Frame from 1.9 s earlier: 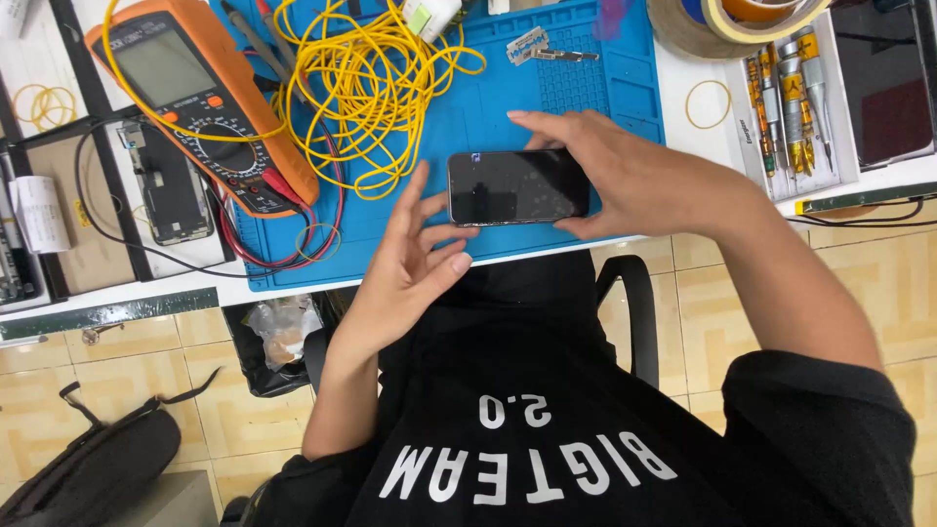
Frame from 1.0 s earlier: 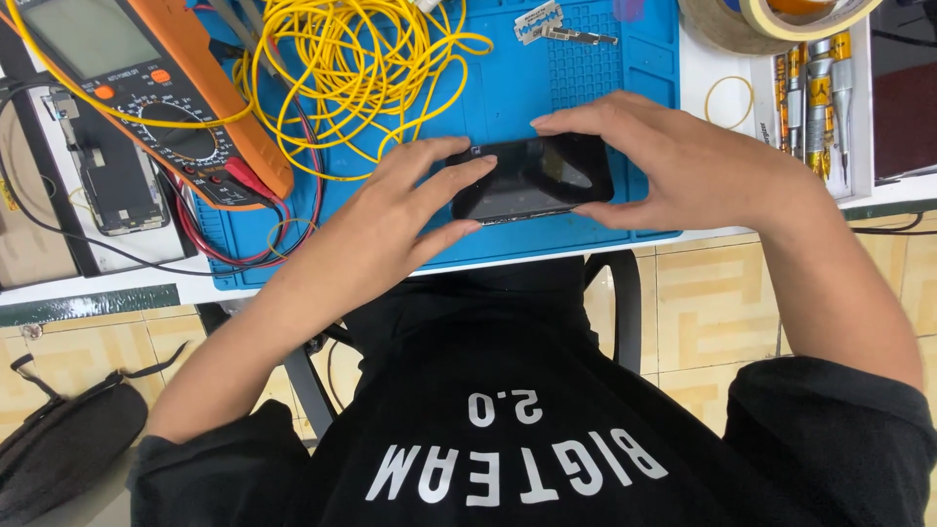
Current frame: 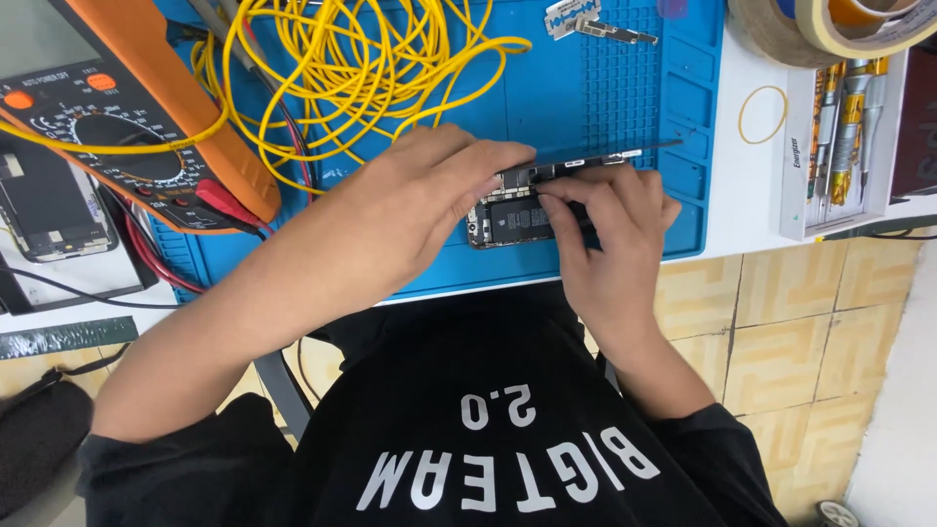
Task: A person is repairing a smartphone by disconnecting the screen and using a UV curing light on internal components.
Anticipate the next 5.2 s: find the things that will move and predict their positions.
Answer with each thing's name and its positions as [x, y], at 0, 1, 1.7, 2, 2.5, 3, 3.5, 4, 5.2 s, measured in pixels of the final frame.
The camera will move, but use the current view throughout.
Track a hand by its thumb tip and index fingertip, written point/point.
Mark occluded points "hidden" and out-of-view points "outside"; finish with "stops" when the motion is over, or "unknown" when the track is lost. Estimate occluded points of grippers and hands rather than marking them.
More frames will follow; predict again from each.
phone screen with light blue sticker on its back: [578, 157] [573, 156] [562, 152] [563, 152] [563, 150] [569, 147] [567, 148] [568, 148] [438, 265]
left hand: [488, 196]/[527, 157] [485, 187]/[520, 148] [480, 166]/[515, 144] [483, 167]/[515, 148] [481, 166]/[514, 145] [482, 161]/[518, 138] [483, 163]/[519, 143] [482, 160]/[519, 136] [396, 366]/[392, 308]
right hand: [551, 193]/[547, 190] [563, 190]/[570, 184] [602, 168]/[580, 203] [599, 175]/[567, 198] [595, 185]/[567, 224] [577, 178]/[589, 202] [592, 166]/[575, 205] [560, 179]/[559, 201] [474, 299]/[487, 255]

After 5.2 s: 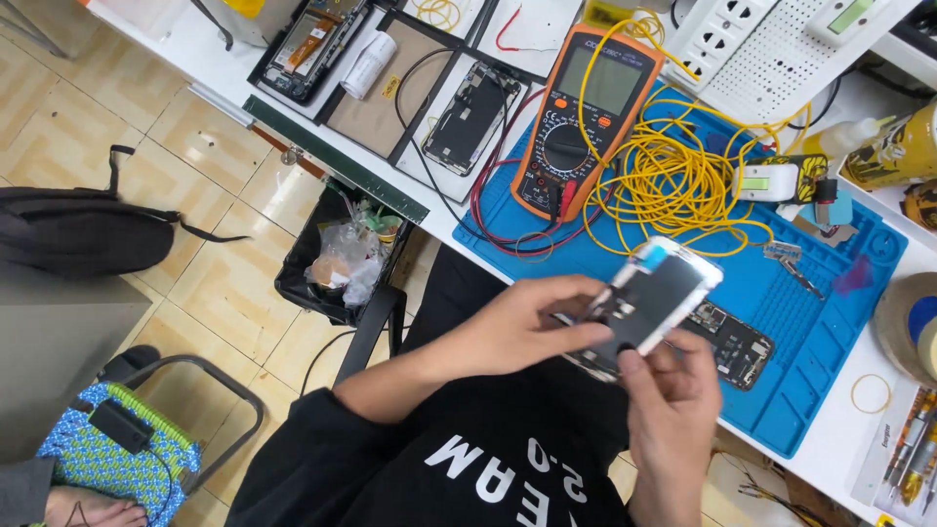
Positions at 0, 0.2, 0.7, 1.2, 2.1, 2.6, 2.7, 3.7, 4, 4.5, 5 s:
phone screen with light blue sticker on its back: [644, 309] [512, 240] [363, 60] [381, 77] stops
black phone screen with small dark blue tab: [471, 117] [471, 117] [471, 117] [471, 117] [473, 106] [434, 113] [437, 119] [652, 293] [712, 329] [722, 333] [685, 314]
left hand: [602, 335]/[620, 304] [475, 249]/[486, 204] [335, 58]/[341, 22] [453, 127]/[436, 92] [476, 144]/[431, 51] [426, 142]/[394, 54] [440, 164]/[395, 67] [609, 355]/[615, 309] [698, 435]/[708, 406] [691, 439]/[700, 407] [617, 353]/[629, 313]
right hand: [628, 356]/[658, 335] [553, 350]/[561, 301] [523, 370]/[508, 345] [526, 375]/[510, 352] [543, 385]/[527, 359] [548, 353]/[525, 333] [547, 330]/[518, 314] [672, 305]/[652, 263] [689, 325]/[645, 285] [679, 333]/[660, 289] [706, 337]/[701, 304]

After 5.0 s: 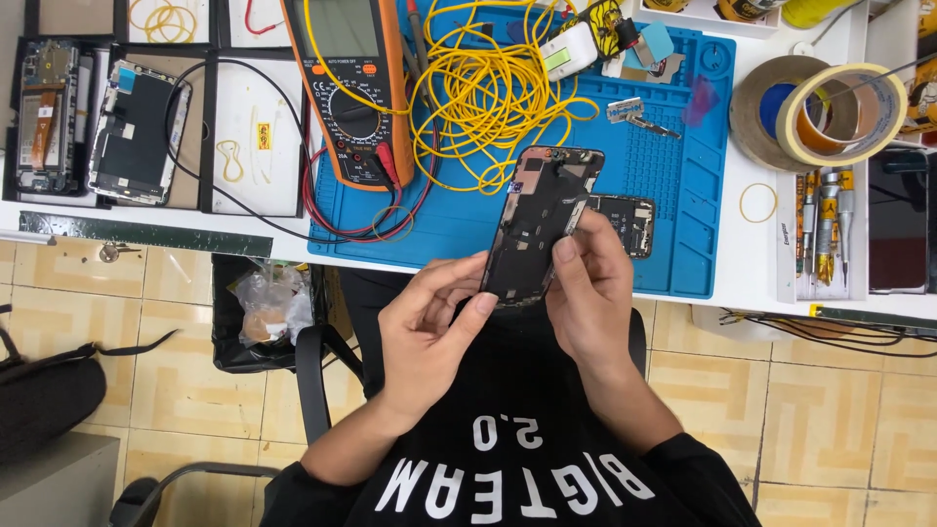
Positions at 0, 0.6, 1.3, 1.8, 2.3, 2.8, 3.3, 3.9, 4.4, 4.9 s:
black phone screen with small dark blue tab: [539, 227] [538, 228] [530, 225] [538, 232] [540, 229] [545, 211] [500, 278] [551, 280] [543, 280] [534, 272]
left hand: [492, 297]/[483, 254] [488, 296]/[479, 255] [481, 284]/[474, 243] [488, 289]/[482, 246] [479, 288]/[478, 251] [437, 273]/[435, 239] [442, 245]/[428, 182] [503, 237]/[496, 192] [498, 235]/[491, 201] [491, 223]/[490, 208]
right hand: [569, 238]/[553, 209] [567, 239]/[552, 209] [557, 244]/[552, 209] [592, 227]/[567, 226] [594, 225]/[565, 220] [552, 240]/[565, 188] [510, 284]/[479, 215] [538, 272]/[563, 307] [539, 288]/[499, 261] [533, 266]/[494, 254]

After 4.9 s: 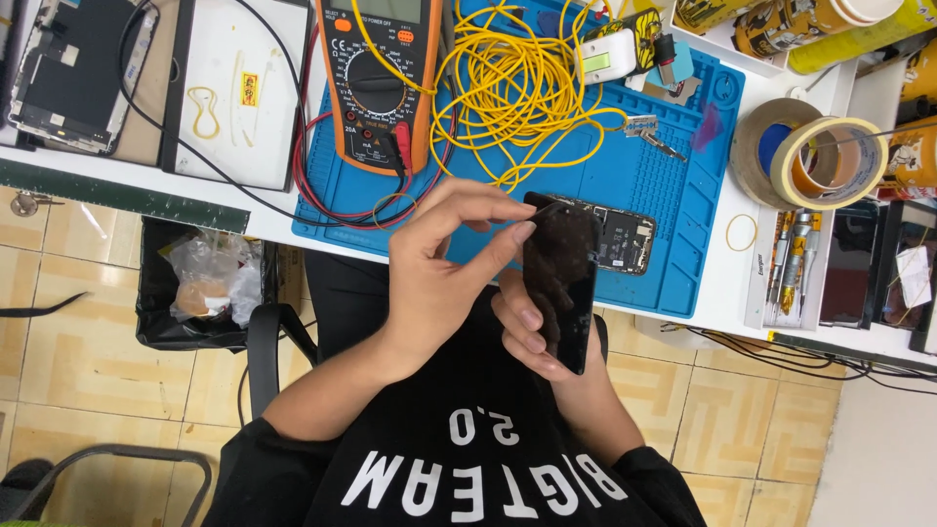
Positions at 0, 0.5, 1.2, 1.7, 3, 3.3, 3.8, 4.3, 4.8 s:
black phone screen with small dark blue tab: [561, 283] [556, 278] [557, 246] [546, 249] [642, 205] [626, 204] [618, 211] [623, 210] [628, 210]
left hand: [525, 227]/[529, 212] [525, 225]/[523, 201] [515, 253]/[523, 205] [509, 234]/[515, 207] [691, 251]/[714, 177] [625, 240]/[668, 163] [605, 243]/[640, 172] [601, 246]/[609, 188] [607, 236]/[589, 191]
right hand: [548, 273]/[511, 256] [550, 271]/[502, 245] [571, 257]/[589, 212] [557, 265]/[584, 221] [651, 204]/[639, 201] [644, 208]/[637, 205] [653, 253]/[665, 212] [650, 271]/[670, 252] [547, 279]/[569, 262]

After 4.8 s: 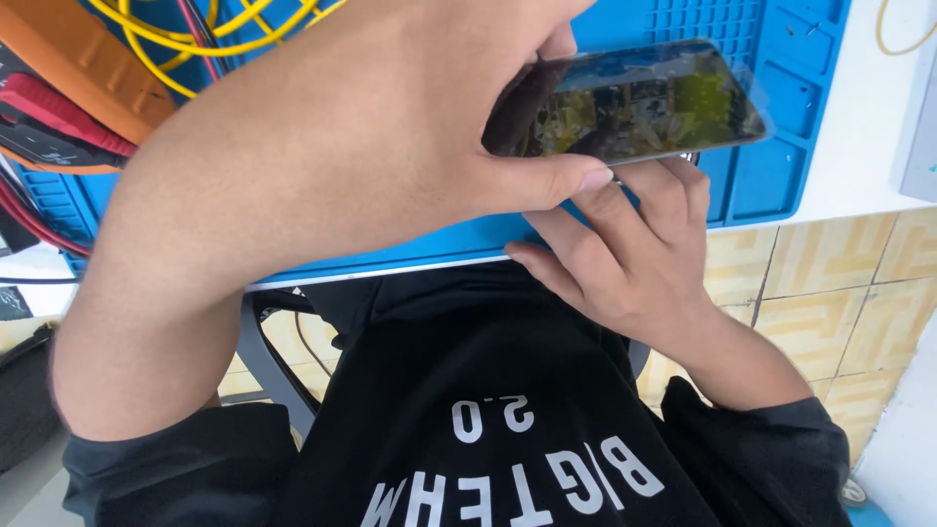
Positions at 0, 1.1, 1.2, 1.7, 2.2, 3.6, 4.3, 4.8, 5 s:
black phone screen with small dark blue tab: [622, 105] [630, 80] [632, 78] [626, 76] [631, 77] [639, 51] [634, 44] [641, 41] [642, 39]
left hand: [588, 171]/[528, 89] [605, 158]/outside [602, 160]/outside [596, 154]/outside [604, 150]/outside [607, 137]/outside [608, 129]/outside [613, 121]/outside [612, 118]/outside
right hand: [513, 245]/[544, 205] [510, 272]/[553, 213] [515, 271]/[557, 213] [515, 265]/[554, 210] [528, 268]/[573, 199] [591, 203]/[579, 200] [580, 207]/[568, 201] [543, 184]/[536, 167] [528, 202]/[545, 163]

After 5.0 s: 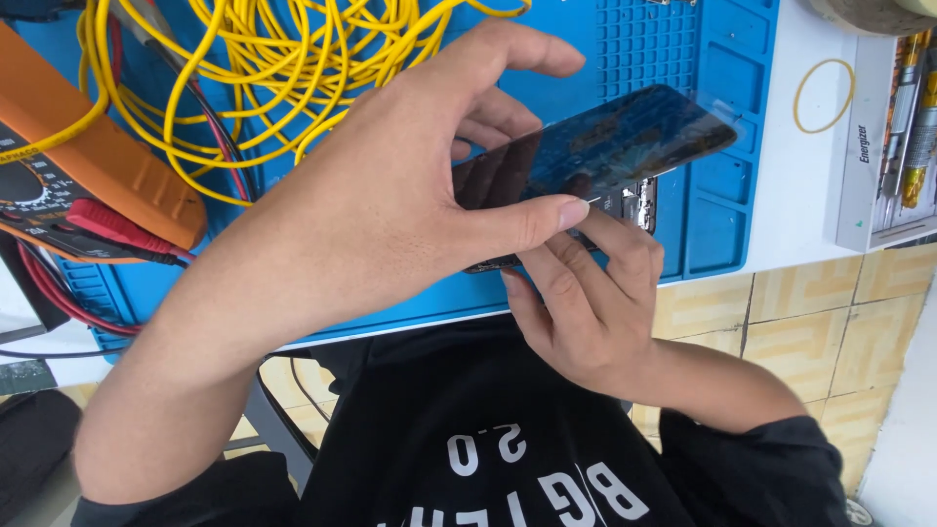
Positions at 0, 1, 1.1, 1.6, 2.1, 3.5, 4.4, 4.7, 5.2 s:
black phone screen with small dark blue tab: [591, 151] [595, 154] [596, 152] [595, 152] [596, 150] [589, 191] [565, 192] stops
left hand: [573, 210]/[577, 71] [577, 213]/[576, 72] [575, 213]/[580, 68] [573, 212]/[580, 72] [573, 210]/[580, 69] [582, 247]/[603, 104] [580, 277]/[516, 233] stops
right hand: [510, 265]/[524, 232] [528, 258]/[530, 230] [527, 255]/[528, 230] [528, 247]/[528, 229] [526, 246]/[528, 235] [620, 219]/[634, 150] [605, 200]/[601, 167] [607, 193]/[599, 169] [611, 189]/[601, 174]

